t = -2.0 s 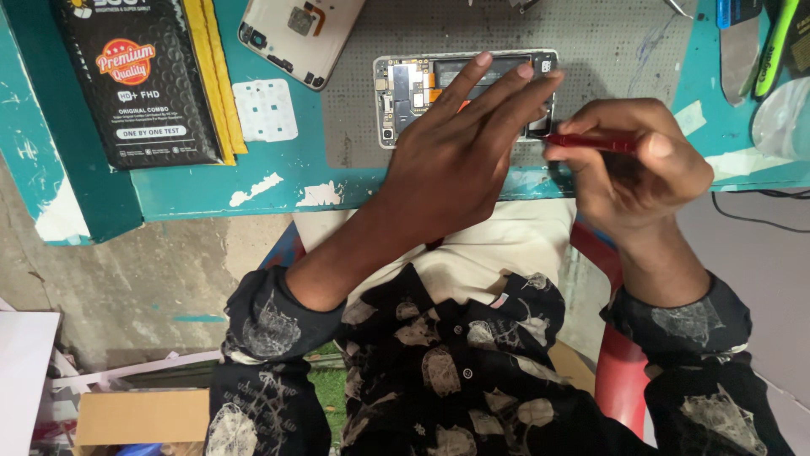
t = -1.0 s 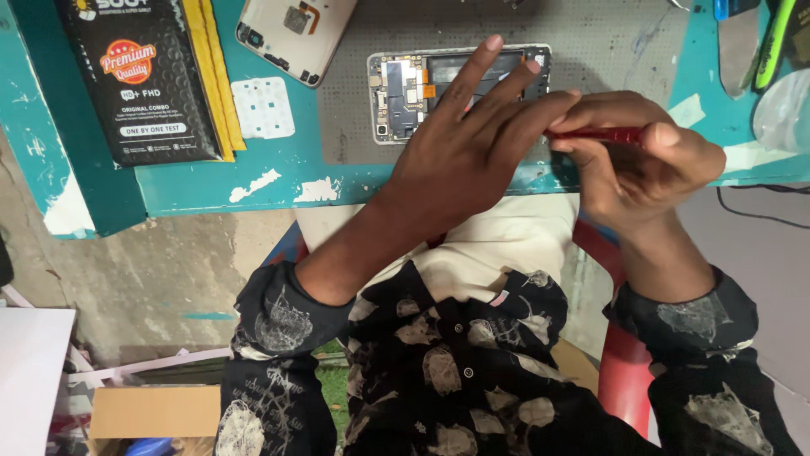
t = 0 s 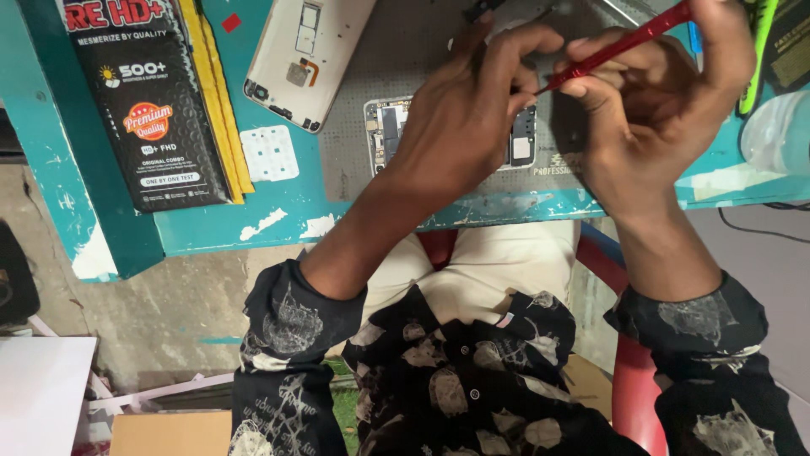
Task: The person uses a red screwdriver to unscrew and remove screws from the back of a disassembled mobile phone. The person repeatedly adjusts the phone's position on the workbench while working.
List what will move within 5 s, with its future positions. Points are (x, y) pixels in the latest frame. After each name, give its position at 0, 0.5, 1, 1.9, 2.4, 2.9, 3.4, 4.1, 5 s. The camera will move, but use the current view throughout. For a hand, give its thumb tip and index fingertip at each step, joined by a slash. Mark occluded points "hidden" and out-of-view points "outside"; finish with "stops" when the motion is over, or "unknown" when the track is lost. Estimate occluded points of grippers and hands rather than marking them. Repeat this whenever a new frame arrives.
red screwdriver: (620, 46) (626, 48) (623, 55) (619, 48) (598, 64) (597, 70) (597, 69) (620, 75) (633, 84)
opened mobile phone: (449, 134) (453, 126) stops
left hand: (526, 92)/(546, 31) (503, 118)/(545, 47) (504, 113)/(555, 29) (493, 107)/(534, 26) (483, 92)/(527, 36) (481, 106)/(527, 41) (479, 108)/(533, 26) (481, 111)/(535, 24) (514, 99)/(517, 95)
right hand: (579, 75)/(694, 14) (593, 61)/outside (594, 71)/(708, 15) (581, 63)/(699, 13) (560, 80)/(658, 34) (571, 81)/(647, 35) (566, 87)/(655, 44) (579, 87)/(690, 52) (594, 87)/(722, 65)

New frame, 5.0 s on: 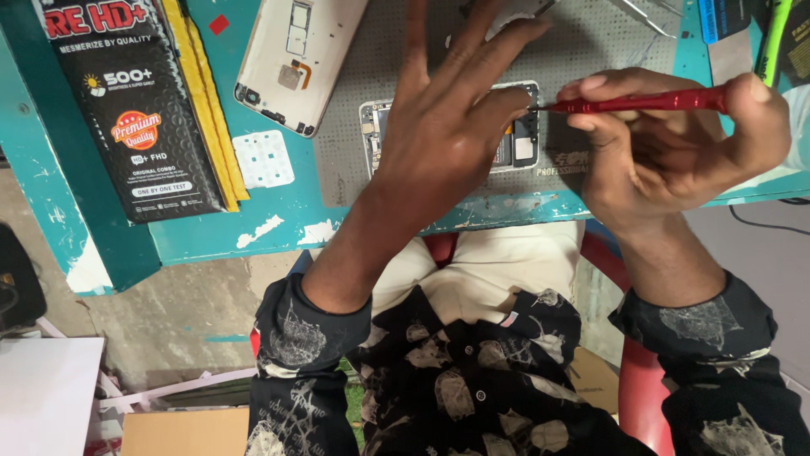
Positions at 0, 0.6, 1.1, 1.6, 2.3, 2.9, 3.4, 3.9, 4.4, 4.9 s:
red screwdriver: (638, 103) (639, 108) (621, 94) (587, 88) (576, 94) (576, 95) (576, 78) (564, 88) (551, 86) (556, 84)
left hand: (512, 108)/(515, 105) (522, 115)/(517, 112) (482, 114)/(516, 108) (481, 112)/(516, 112) (491, 109)/(519, 103) (447, 183)/(459, 154) (447, 191)/(450, 151) stops
right hand: (597, 99)/(737, 94) (591, 104)/(737, 102) (562, 105)/(708, 87) (554, 99)/(655, 62) (542, 99)/(634, 60) (541, 103)/(630, 68) (551, 103)/(620, 48) (535, 117)/(614, 62) (526, 121)/(570, 61) (532, 95)/(588, 45)

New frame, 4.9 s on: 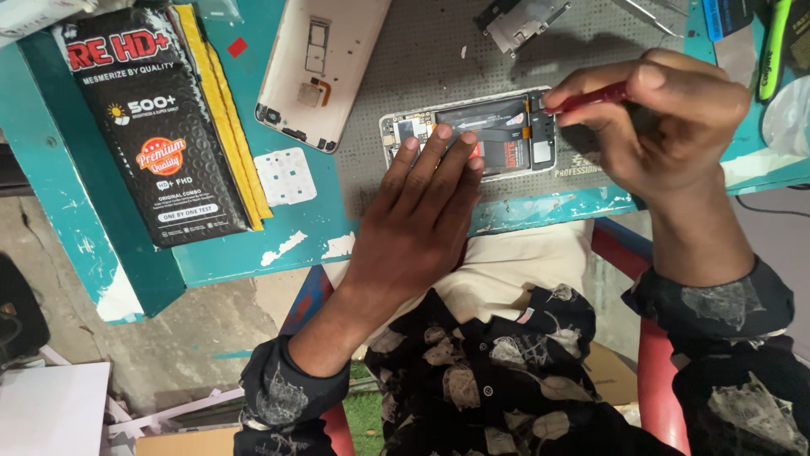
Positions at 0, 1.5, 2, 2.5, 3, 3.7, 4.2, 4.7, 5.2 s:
red screwdriver: (592, 98) (604, 87) (603, 87) (606, 87) (596, 98) (626, 83) (632, 68) (655, 71) (726, 93)
opened mobile phone: (468, 139) hidden (470, 140) (471, 147) (470, 143) (469, 133) (474, 139) (474, 141) (477, 121)
right hand: (561, 107)/(636, 62) (561, 110)/(657, 54) (563, 112)/(646, 59) (564, 108)/(664, 56) (570, 105)/(653, 75) (603, 82)/(735, 61) (616, 87)/(782, 32) (620, 80)/outside (653, 110)/outside

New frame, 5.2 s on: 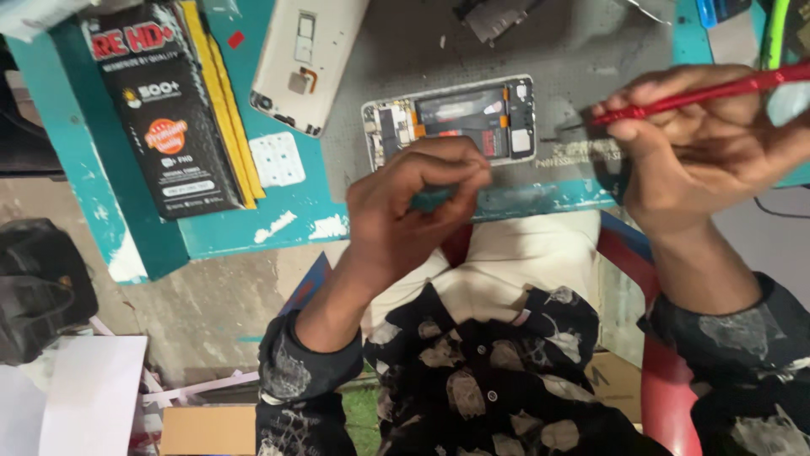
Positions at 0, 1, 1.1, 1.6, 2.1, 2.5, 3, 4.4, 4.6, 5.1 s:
red screwdriver: (694, 96) (664, 219) (666, 216) (666, 207) (656, 188) (653, 186) (658, 186) (653, 194) (655, 183) (619, 148)
left hand: (484, 178)/(469, 166) (479, 165)/(486, 166) (479, 166)/(486, 168) (482, 167)/(486, 171) (496, 175)/(495, 168) (500, 176)/(493, 163) (491, 170)/(490, 158) (496, 173)/(485, 142) (504, 172)/(495, 145) (474, 159)/(518, 136)
right hand: (630, 114)/outside (657, 219)/(626, 205) (652, 200)/(625, 192) (773, 225)/(623, 194) (593, 173)/(610, 167) (589, 166)/(608, 157) (590, 167)/(614, 159) (588, 171)/(611, 167) (581, 163)/(610, 159) (556, 153)/(680, 154)

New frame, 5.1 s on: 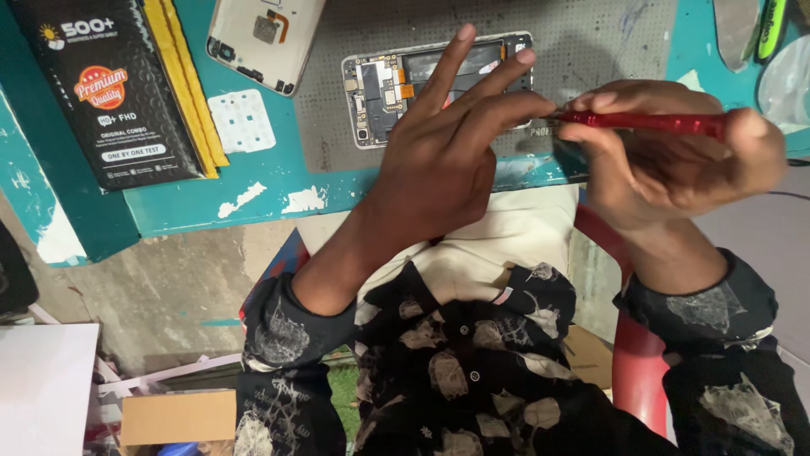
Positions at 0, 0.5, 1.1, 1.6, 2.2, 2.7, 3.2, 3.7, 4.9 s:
red screwdriver: (645, 122) (619, 122) (607, 125) (601, 119) (599, 121) (600, 112) (599, 110) (594, 107) (589, 107)
left hand: (479, 132)/(534, 107) (475, 135)/(533, 78) (488, 132)/(531, 56) (472, 134)/(519, 48) (475, 153)/(511, 110) (488, 147)/(507, 107) (491, 146)/(507, 107) stops
right hand: (567, 128)/(728, 127) (574, 121)/(699, 105) (560, 123)/(672, 118) (558, 127)/(670, 110) (564, 132)/(656, 101) (550, 132)/(658, 92) (573, 125)/(641, 85) (560, 133)/(632, 82) (565, 123)/(629, 74)

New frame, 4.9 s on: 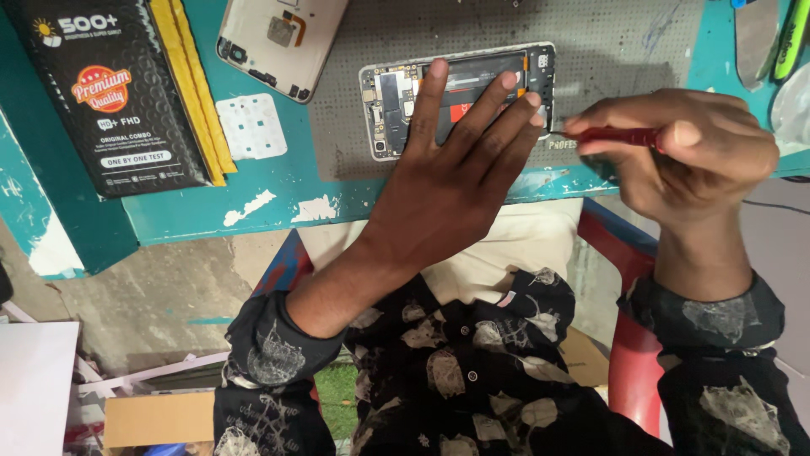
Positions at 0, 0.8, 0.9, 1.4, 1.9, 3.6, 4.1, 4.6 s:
red screwdriver: (615, 136) (626, 130) (622, 134) (609, 143) (607, 134) (743, 54) (725, 59) (719, 66)
right hand: (584, 145)/(666, 112) (588, 146)/(677, 112) (575, 151)/(663, 113) (569, 146)/(640, 108) (548, 149)/(667, 119) (662, 79)/outside (662, 76)/outside (661, 76)/outside

